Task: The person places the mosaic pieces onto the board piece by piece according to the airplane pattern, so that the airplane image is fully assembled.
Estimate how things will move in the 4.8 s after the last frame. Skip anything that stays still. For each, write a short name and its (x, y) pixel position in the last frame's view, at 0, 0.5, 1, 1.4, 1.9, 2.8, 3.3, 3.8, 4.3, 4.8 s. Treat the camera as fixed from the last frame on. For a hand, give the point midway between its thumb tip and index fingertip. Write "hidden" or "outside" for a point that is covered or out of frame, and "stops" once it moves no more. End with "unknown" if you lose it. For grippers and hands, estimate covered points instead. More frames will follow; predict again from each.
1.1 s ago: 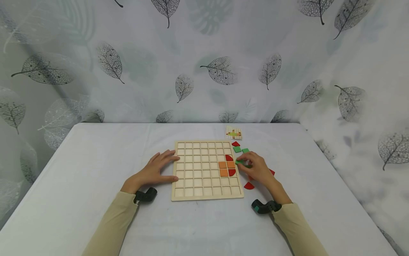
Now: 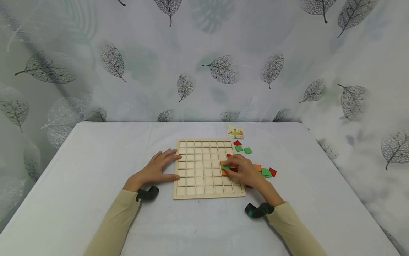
green square tile: (226, 168) (220, 171) stops
right hand: (226, 168) (221, 173) (219, 174) (218, 174) (219, 174) (236, 171) (243, 170) (249, 171) (252, 168) (251, 168)

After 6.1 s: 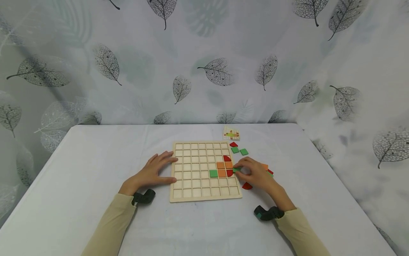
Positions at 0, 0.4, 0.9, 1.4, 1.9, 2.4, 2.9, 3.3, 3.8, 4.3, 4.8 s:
green square tile: (236, 171) (231, 170) (225, 169) (217, 167) (212, 166) stops
right hand: (237, 172) (232, 172) (224, 170) (218, 169) (214, 169) (214, 168) (217, 165) (225, 159) (234, 154) (238, 154) (242, 155)

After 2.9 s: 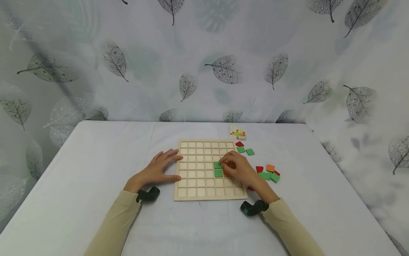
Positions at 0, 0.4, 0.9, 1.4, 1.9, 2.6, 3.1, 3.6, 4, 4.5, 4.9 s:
green square tile: (250, 152) (250, 152) (250, 152) (250, 152) (251, 153) (250, 156) (248, 157) (245, 157) (240, 158) (232, 162) (227, 165)
right hand: (222, 165) (231, 159) (240, 154) (245, 154) (249, 155) (250, 156) (248, 156) (243, 157) (238, 159) (231, 162) (226, 166)

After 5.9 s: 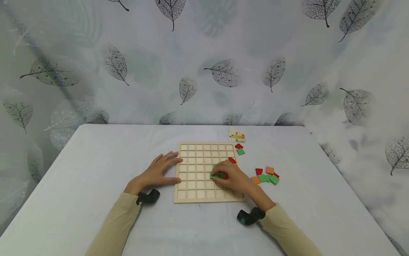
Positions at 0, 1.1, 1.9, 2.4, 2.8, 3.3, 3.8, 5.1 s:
right hand: (214, 178) (211, 179) (224, 175) (235, 174) (244, 174) (252, 176) (259, 179) (257, 176)

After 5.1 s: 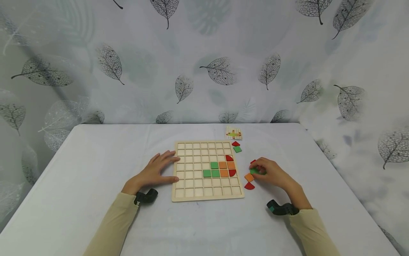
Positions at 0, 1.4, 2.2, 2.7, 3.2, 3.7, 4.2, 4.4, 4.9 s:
green square tile: (254, 171) (237, 165) (222, 167) (214, 167) (209, 166) stops
right hand: (254, 173) (236, 167) (221, 168) (213, 168) (211, 169) (209, 169) (210, 169) (213, 168) (222, 167)

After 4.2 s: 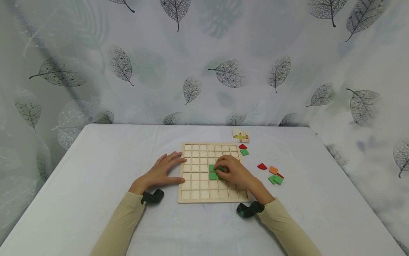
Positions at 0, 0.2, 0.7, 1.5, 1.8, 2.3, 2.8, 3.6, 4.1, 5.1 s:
right hand: (217, 171) (219, 170) (229, 169) (245, 173) (252, 173) (261, 177) (269, 178) (278, 178) stops

